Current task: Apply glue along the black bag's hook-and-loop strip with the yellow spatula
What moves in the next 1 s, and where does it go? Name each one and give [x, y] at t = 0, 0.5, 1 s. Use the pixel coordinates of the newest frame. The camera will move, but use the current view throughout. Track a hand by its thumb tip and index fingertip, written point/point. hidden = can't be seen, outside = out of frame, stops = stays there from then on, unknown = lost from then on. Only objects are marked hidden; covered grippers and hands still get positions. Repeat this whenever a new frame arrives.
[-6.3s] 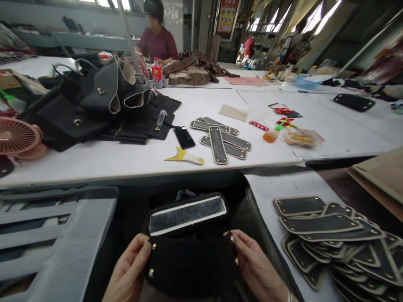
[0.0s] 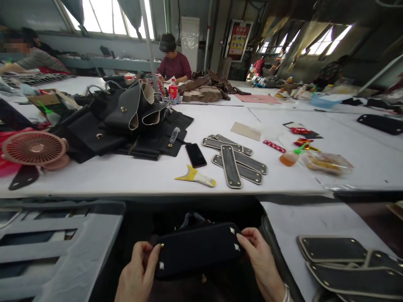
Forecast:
black bag with hook-and-loop strip: [196, 223] [198, 270] [197, 272]
left hand: [159, 248]/[152, 253] [158, 249]/[155, 235] [156, 257]/[162, 245]
right hand: [238, 233]/[241, 238] [238, 234]/[234, 226] [240, 243]/[233, 224]

